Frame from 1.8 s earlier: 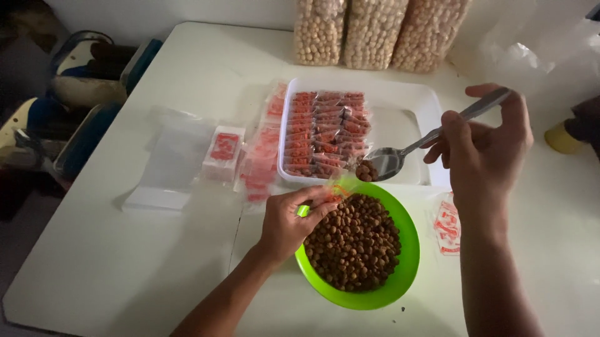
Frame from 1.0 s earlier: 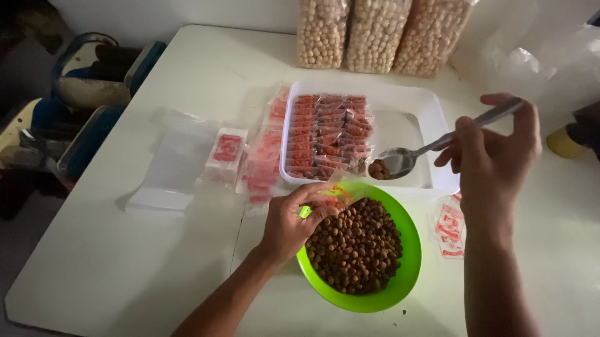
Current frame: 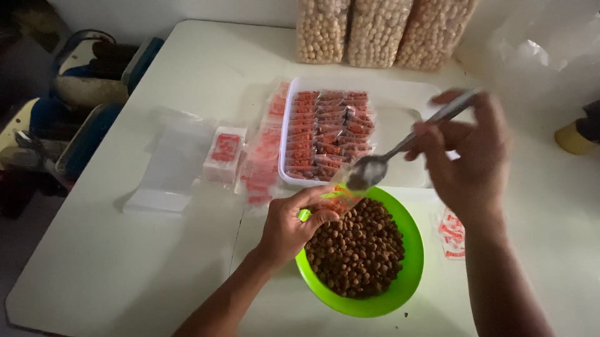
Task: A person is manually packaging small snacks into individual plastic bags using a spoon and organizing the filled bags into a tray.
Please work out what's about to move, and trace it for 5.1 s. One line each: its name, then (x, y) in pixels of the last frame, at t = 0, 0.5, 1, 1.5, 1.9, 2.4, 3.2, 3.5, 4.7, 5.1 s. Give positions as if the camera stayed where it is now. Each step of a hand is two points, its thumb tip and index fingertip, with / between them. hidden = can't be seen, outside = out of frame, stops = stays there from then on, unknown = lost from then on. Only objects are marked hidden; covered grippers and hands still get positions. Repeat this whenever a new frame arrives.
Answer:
metal spoon: (410, 140) (431, 182) (397, 201) (413, 253) (394, 267) (397, 245) (391, 277) (398, 264) (450, 164) (428, 163)
small clear snack bag with red print: (341, 195) (314, 170) (328, 184) (330, 183) (330, 183) (330, 183) (332, 182) (331, 183) (341, 201) (342, 200)
left hand: (337, 217)/(333, 187) (320, 195)/(317, 186) (341, 210)/(332, 188) (336, 207)/(332, 189) (336, 206)/(334, 189) (337, 208)/(331, 185) (337, 207)/(334, 190) (336, 209)/(334, 189) (344, 224)/(341, 196) (344, 225)/(342, 194)
right hand: (422, 127)/(439, 110) (450, 174)/(457, 177) (395, 198)/(403, 193) (437, 254)/(447, 258) (407, 275)/(410, 285) (409, 231)/(410, 230) (402, 300)/(402, 302) (409, 260)/(409, 264) (474, 148)/(496, 153) (457, 154)/(446, 158)

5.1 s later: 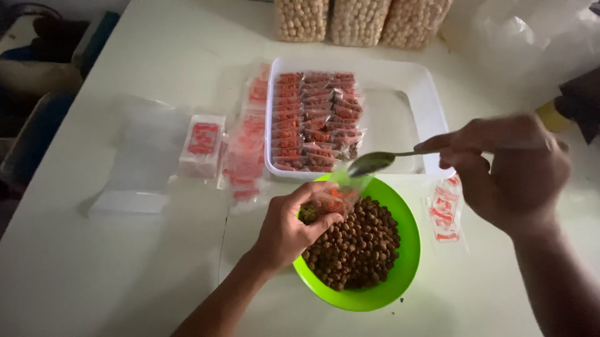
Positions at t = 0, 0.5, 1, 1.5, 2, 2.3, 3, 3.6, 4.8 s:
metal spoon: (429, 151) (387, 192) (339, 208) (342, 218) (340, 203) (351, 191) (438, 140) (401, 144) (398, 174)
small clear snack bag with red print: (337, 194) (298, 164) (290, 162) (295, 165) (297, 165) (296, 166) (317, 181) (321, 185) (314, 171)
left hand: (341, 220)/(337, 188) (300, 183)/(305, 166) (291, 179)/(293, 166) (292, 180)/(297, 183) (290, 186)/(295, 178) (295, 182)/(299, 173) (328, 203)/(311, 167) (334, 206)/(314, 162) (324, 200)/(318, 167)
right hand: (460, 140)/(449, 145) (398, 180)/(413, 174) (341, 195)/(348, 188) (343, 211)/(347, 213) (344, 197)/(348, 194) (355, 178)/(366, 170) (461, 115)/(485, 107) (405, 136)/(402, 138) (407, 158)/(404, 152)

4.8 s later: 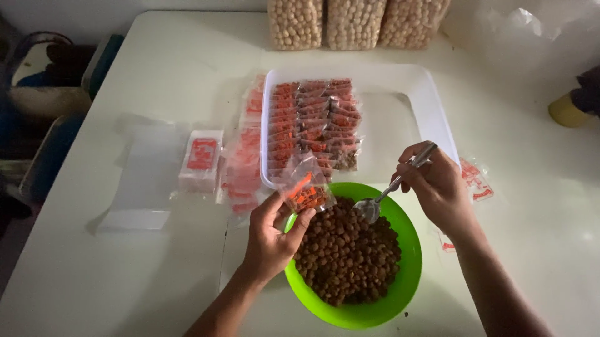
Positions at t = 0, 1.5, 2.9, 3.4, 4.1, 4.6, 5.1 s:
metal spoon: (395, 183) (403, 190) (399, 202) stops
small clear snack bag with red print: (304, 185) (313, 195) (358, 125) (364, 126) (363, 116) (379, 132) (370, 136)
left hand: (316, 215)/(308, 181) (324, 221)/(318, 194) (374, 128)/(360, 117) (367, 138)/(364, 130) (386, 154)/(376, 120) (384, 164)/(382, 135) (371, 166)/(368, 140)
right hand: (401, 167)/(398, 161) (402, 185)/(403, 185) (363, 152)/(369, 134) (369, 133)/(370, 129) (386, 121)/(378, 121) (418, 121)/(419, 120) (448, 140)/(474, 97)

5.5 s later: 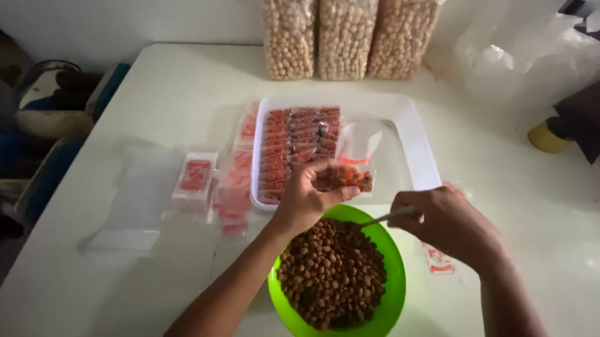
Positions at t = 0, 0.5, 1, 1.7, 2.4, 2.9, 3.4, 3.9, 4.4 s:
metal spoon: (375, 221) (376, 198) (389, 200) (438, 134) (383, 202) (365, 232) (371, 251) stops
small clear snack bag with red print: (354, 164) (348, 161) (337, 167) (351, 197) (311, 151) (310, 148) (337, 173) (362, 174) (357, 161)
left hand: (359, 192)/(357, 174) (352, 186)/(346, 167) (346, 190)/(345, 169) (350, 222)/(356, 198) (323, 172)/(321, 152) (313, 155)/(317, 140) (331, 179)/(343, 175) (361, 189)/(357, 176) (343, 176)/(337, 173)
right hand: (390, 221)/(396, 219) (389, 186)/(389, 200) (404, 175)/(402, 201) (472, 104)/(461, 134) (400, 191)/(396, 204) (396, 230)/(389, 213) (342, 191)/(343, 175) (358, 185)/(354, 178) (371, 159)/(366, 160)

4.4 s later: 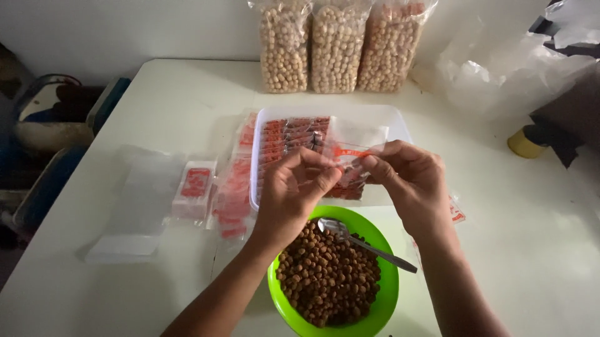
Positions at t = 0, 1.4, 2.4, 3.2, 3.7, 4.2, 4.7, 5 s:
small clear snack bag with red print: (351, 161) (348, 167) (349, 169) (344, 169) (345, 167) (347, 170) (347, 177) (356, 176)
left hand: (338, 174)/(333, 172) (329, 167)/(329, 159) (332, 167)/(334, 161) (328, 167)/(314, 157) (327, 170)/(325, 162) (330, 168)/(329, 161) (323, 169)/(327, 167) (353, 195)/(344, 155)
right hand: (363, 160)/(358, 161) (333, 181)/(338, 172) (355, 174)/(360, 167) (361, 163)/(370, 166) (368, 164)/(373, 156) (370, 164)/(375, 153) (373, 166)/(370, 167) (376, 162)/(376, 165)

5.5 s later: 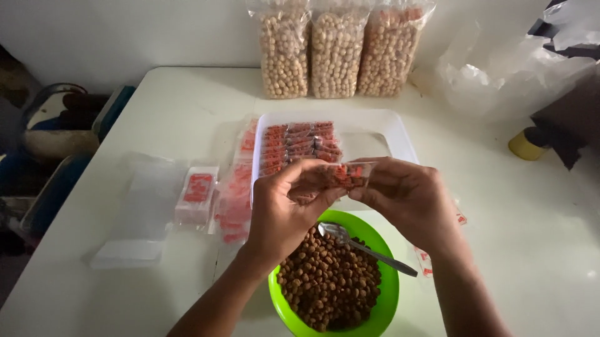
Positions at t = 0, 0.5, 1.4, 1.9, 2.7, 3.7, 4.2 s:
small clear snack bag with red print: (348, 176) (348, 193) (358, 173) (352, 160) (366, 197) (333, 198) (328, 199)
left hand: (345, 193)/(336, 167) (346, 213)/(333, 186) (264, 222)/(248, 241) stops
right hand: (351, 196)/(349, 172) (358, 208)/(353, 188) (359, 170)/(350, 173) (357, 154)/(349, 158) (368, 202)/(362, 201) (336, 205)/(346, 187) (337, 197)/(347, 195)

